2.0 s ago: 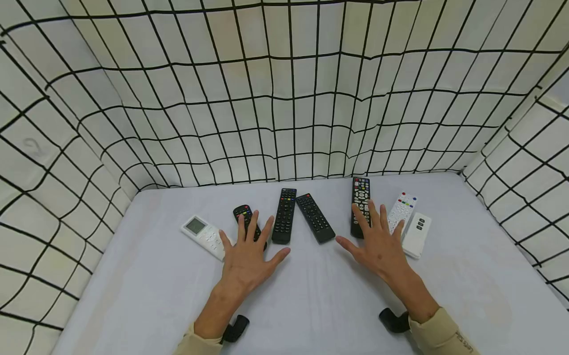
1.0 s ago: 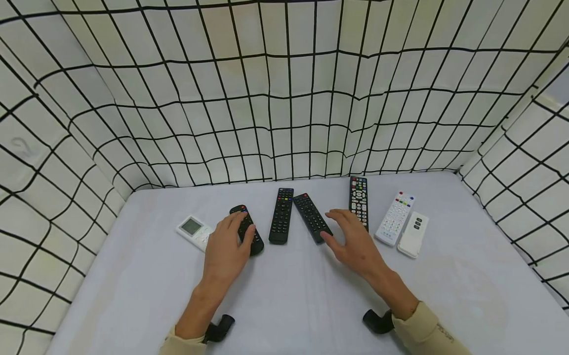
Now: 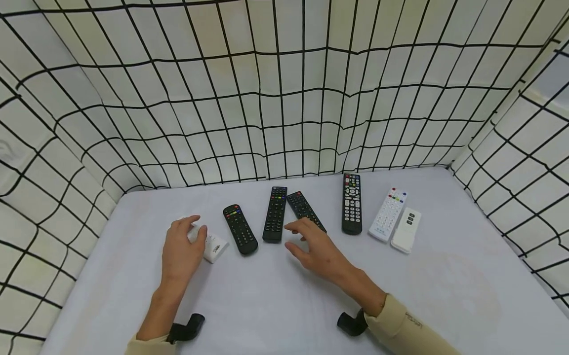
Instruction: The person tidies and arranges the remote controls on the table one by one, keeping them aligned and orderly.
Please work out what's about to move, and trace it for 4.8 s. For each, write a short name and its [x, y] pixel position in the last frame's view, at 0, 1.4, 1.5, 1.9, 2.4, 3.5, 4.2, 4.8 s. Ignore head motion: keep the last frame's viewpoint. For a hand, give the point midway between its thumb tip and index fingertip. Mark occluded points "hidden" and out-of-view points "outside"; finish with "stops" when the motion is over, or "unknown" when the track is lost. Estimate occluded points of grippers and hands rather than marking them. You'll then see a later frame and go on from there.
white remote with LCD screen: [209, 245] [209, 245] [209, 245] [209, 245] [209, 245] [201, 238] stops
left hand: [192, 222] [170, 226] [169, 227] [169, 228] stops
right hand: [275, 236] [244, 251] [242, 252] [235, 255] [228, 259] [221, 253] [212, 257] [212, 254]

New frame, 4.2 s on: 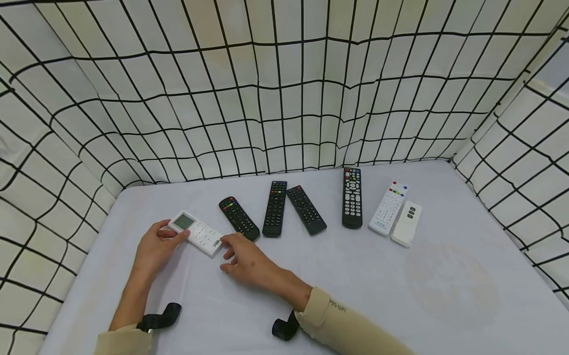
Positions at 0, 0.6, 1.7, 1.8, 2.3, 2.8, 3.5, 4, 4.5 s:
white remote with LCD screen: [197, 233] [198, 233] [197, 241] [196, 241] [194, 242] [191, 241] [188, 244] stops
left hand: [168, 227] [168, 227] [172, 222] [172, 222] [171, 220] [173, 218] [177, 219] stops
right hand: [212, 252] [211, 249] [204, 252] [203, 252] [199, 259] [190, 257] stops

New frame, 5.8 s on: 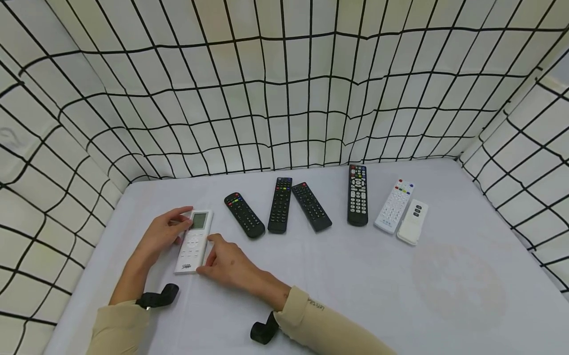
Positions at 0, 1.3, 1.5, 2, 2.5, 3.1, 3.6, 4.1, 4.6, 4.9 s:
left hand: [182, 214] [190, 203] [194, 202] [198, 201] [205, 197] [213, 199] [215, 199] [218, 199] stops
right hand: [194, 252] [224, 233] [228, 231] [235, 229] [242, 229] [249, 230] [248, 231] [246, 229] stops

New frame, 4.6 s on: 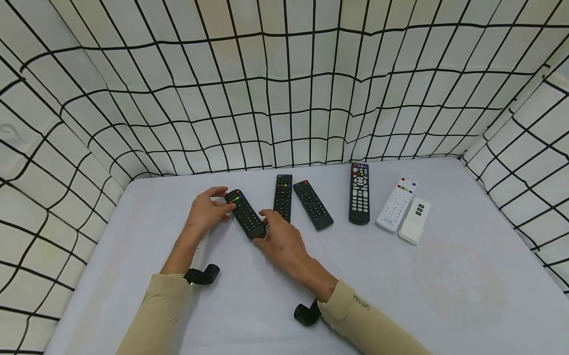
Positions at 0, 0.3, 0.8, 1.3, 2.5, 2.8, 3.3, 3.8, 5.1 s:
short rounded black remote: [245, 214] [244, 215] [245, 217] [243, 221] [239, 231] [238, 235] [234, 237] stops
left hand: [221, 197] [223, 197] [224, 199] [223, 203] [225, 210] [224, 214] [222, 216] stops
right hand: [247, 226] [245, 227] [243, 231] [239, 238] [232, 246] [231, 249] stops

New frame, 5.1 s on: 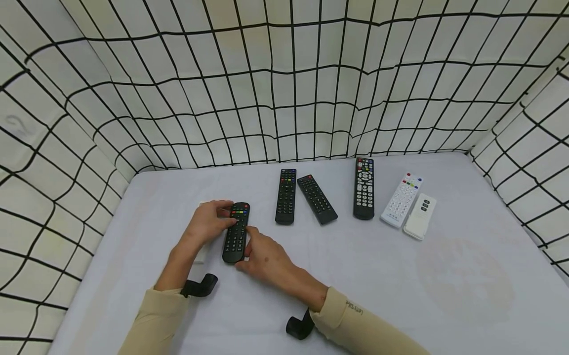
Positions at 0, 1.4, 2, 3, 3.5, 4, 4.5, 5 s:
slim black remote with red button: [317, 199] [317, 199] [317, 199] [325, 193] [328, 189] stops
left hand: [224, 211] [244, 203] [260, 211] [269, 213] stops
right hand: [232, 245] [272, 200] [278, 195] [286, 182] [287, 174] [283, 172] stops

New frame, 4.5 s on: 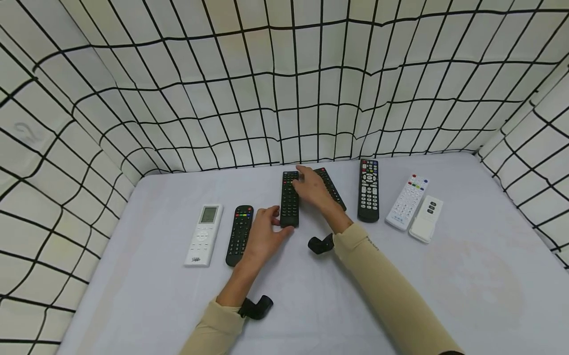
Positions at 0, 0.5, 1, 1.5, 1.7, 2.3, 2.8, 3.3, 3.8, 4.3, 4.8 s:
long rectangular black remote: [290, 198] [289, 201] [292, 202] [289, 207] [289, 211] [285, 220] [282, 225] [277, 229] [278, 233] stops
left hand: [274, 217] [276, 218] [277, 220] [275, 228] [274, 232] [270, 242] [267, 248] [262, 252] [264, 257] stops
right hand: [284, 173] [285, 174] [288, 176] [286, 181] [285, 183] [280, 192] [277, 197] [274, 201] stops

